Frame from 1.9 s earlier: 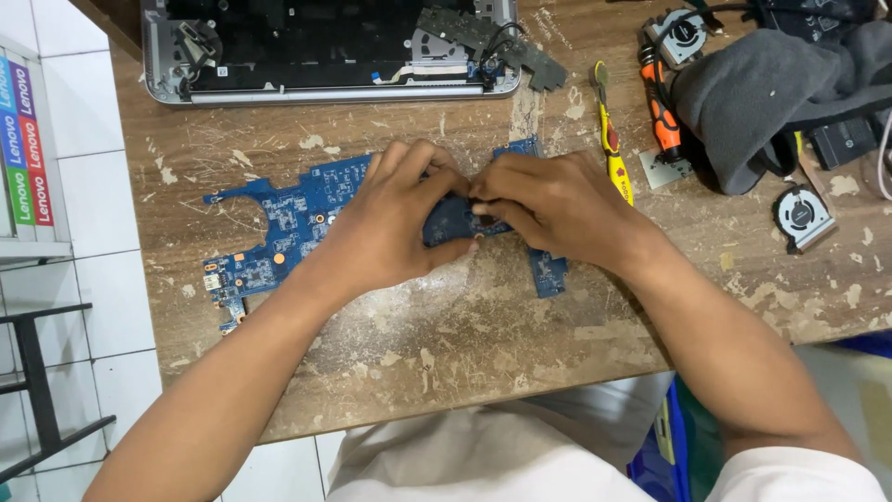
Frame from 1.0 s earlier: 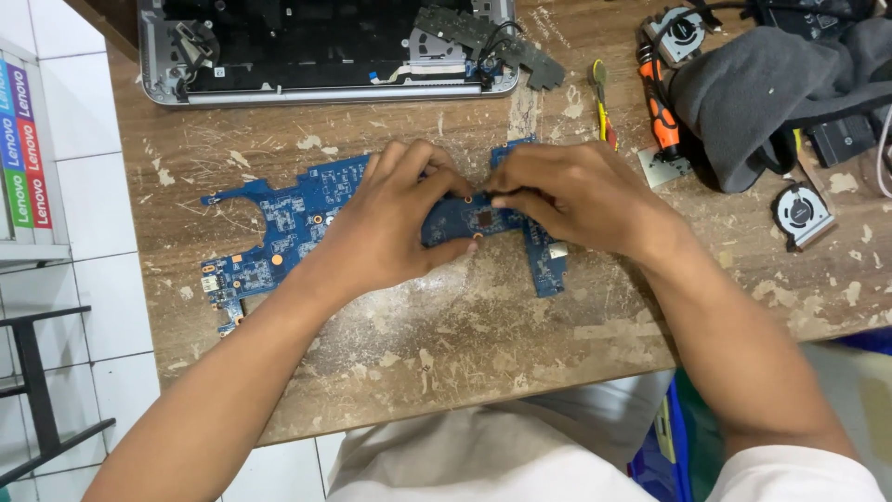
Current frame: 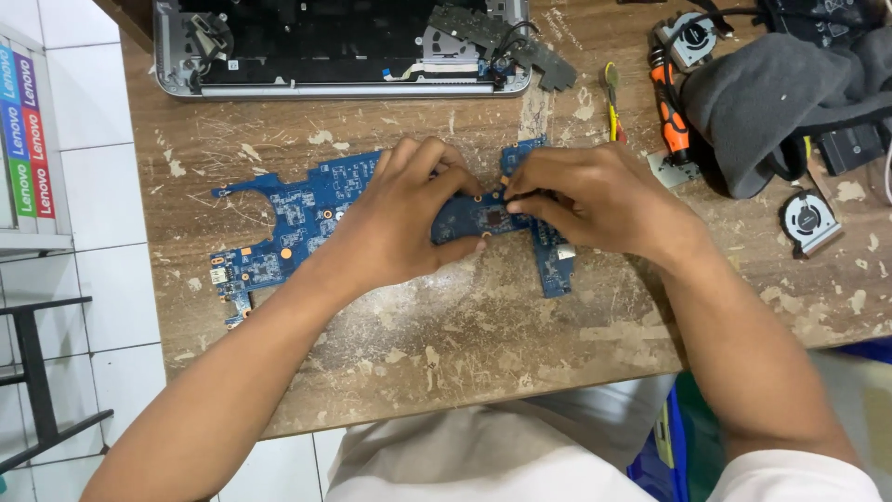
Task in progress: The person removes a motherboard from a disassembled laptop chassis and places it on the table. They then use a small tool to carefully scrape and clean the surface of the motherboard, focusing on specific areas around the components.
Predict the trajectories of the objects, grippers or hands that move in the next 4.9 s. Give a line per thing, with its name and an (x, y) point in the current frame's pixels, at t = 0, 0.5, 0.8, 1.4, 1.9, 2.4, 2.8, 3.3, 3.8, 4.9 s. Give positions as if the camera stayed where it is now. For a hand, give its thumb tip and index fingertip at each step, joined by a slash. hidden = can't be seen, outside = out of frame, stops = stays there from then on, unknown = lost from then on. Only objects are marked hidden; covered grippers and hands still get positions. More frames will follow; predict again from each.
small black scraping tool: (527, 197) (523, 184) (487, 211) (504, 206) (546, 188) (535, 213) (537, 211) (524, 220) (506, 222) (559, 227)
right hand: (513, 207)/(518, 200) (505, 201)/(509, 189) (472, 215)/(471, 211) (489, 214)/(493, 209) (533, 206)/(545, 204) (521, 225)/(525, 225) (523, 233)/(530, 224) (515, 233)/(520, 232) (492, 235)/(496, 233) (547, 248)/(562, 243)

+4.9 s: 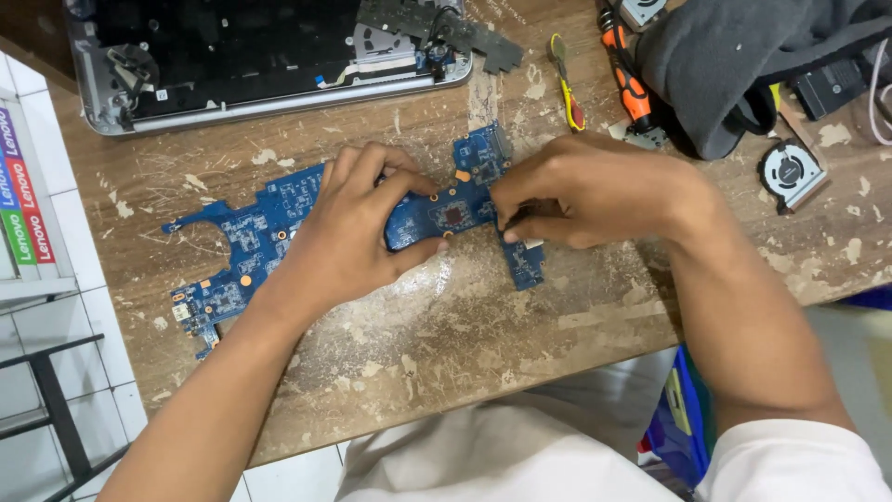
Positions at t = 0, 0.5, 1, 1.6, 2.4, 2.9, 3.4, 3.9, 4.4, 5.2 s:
small black scraping tool: (519, 218) (532, 228) (529, 232) (521, 186) (518, 192) (524, 202) (507, 183) (498, 170) (506, 170) (497, 186)
right hand: (508, 241)/(523, 233) (533, 245)/(533, 247) (527, 259)/(531, 256) (511, 195)/(523, 190) (509, 204)/(530, 206) (520, 225)/(543, 227) (494, 200)/(506, 198) (490, 175)/(503, 178) (498, 175)/(514, 178) (482, 201)/(488, 197)

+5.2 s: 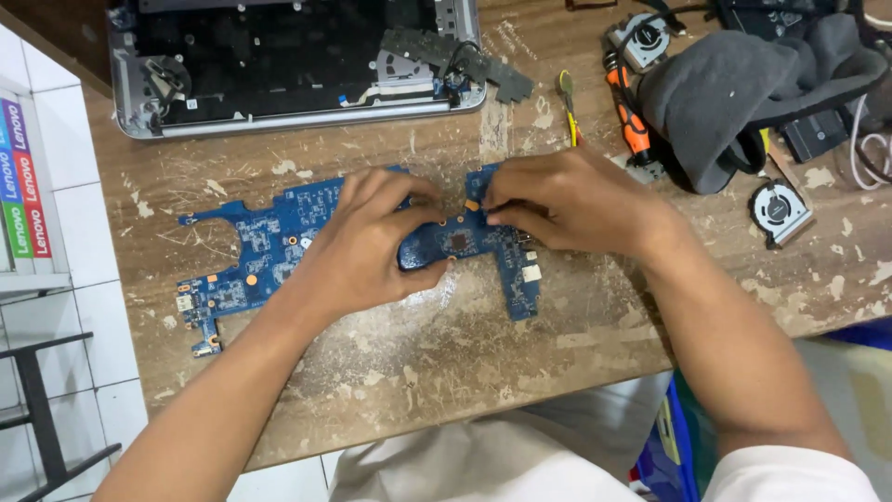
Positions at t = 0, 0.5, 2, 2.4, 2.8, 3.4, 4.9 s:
small black scraping tool: (505, 206) (499, 176) (521, 179) (523, 165) (524, 177) (527, 158) (530, 234)
left hand: (449, 270)/(446, 222) (452, 270)/(449, 224) (458, 270)/(463, 236) (457, 272)/(464, 233) (458, 271)/(463, 229) (457, 274)/(464, 230) (459, 253)/(453, 219)
right hand: (490, 219)/(496, 216) (484, 196)/(493, 185) (502, 185)/(518, 186) (508, 165)/(521, 165) (505, 191)/(516, 184) (513, 163)/(522, 160) (524, 253)/(530, 250)

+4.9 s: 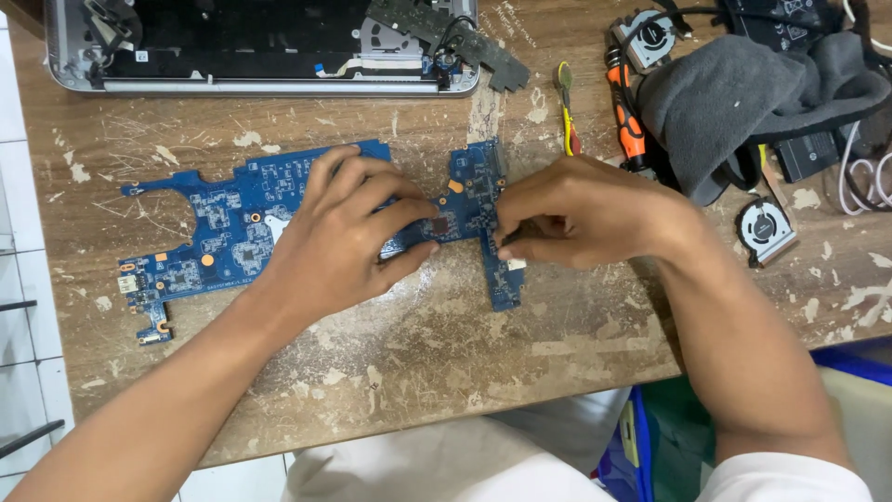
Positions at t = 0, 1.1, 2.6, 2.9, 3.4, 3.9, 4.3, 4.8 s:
small black scraping tool: (514, 236) (501, 222) (510, 181) (505, 210) (495, 222) (508, 223) (498, 218) (497, 215)
left hand: (438, 251)/(433, 213) (434, 238)/(429, 202) (451, 275)/(447, 232) stops
right hand: (507, 256)/(513, 253) (486, 235)/(491, 239) (496, 196)/(484, 171) (487, 229)/(478, 223) (481, 236)/(465, 227) (504, 228)/(487, 224) (485, 230)/(472, 225) (483, 228)/(473, 223)

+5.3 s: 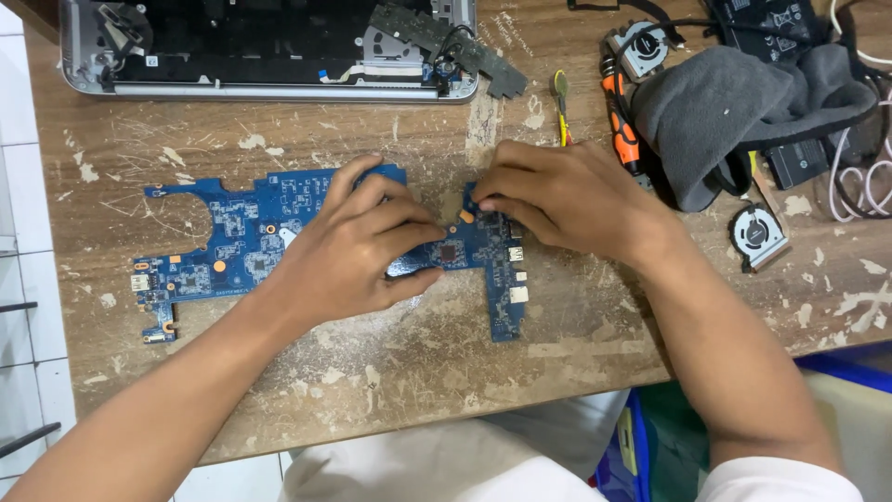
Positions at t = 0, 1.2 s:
small black scraping tool: (493, 198) (506, 225)
right hand: (487, 200)/(478, 194) (495, 240)/(491, 240)

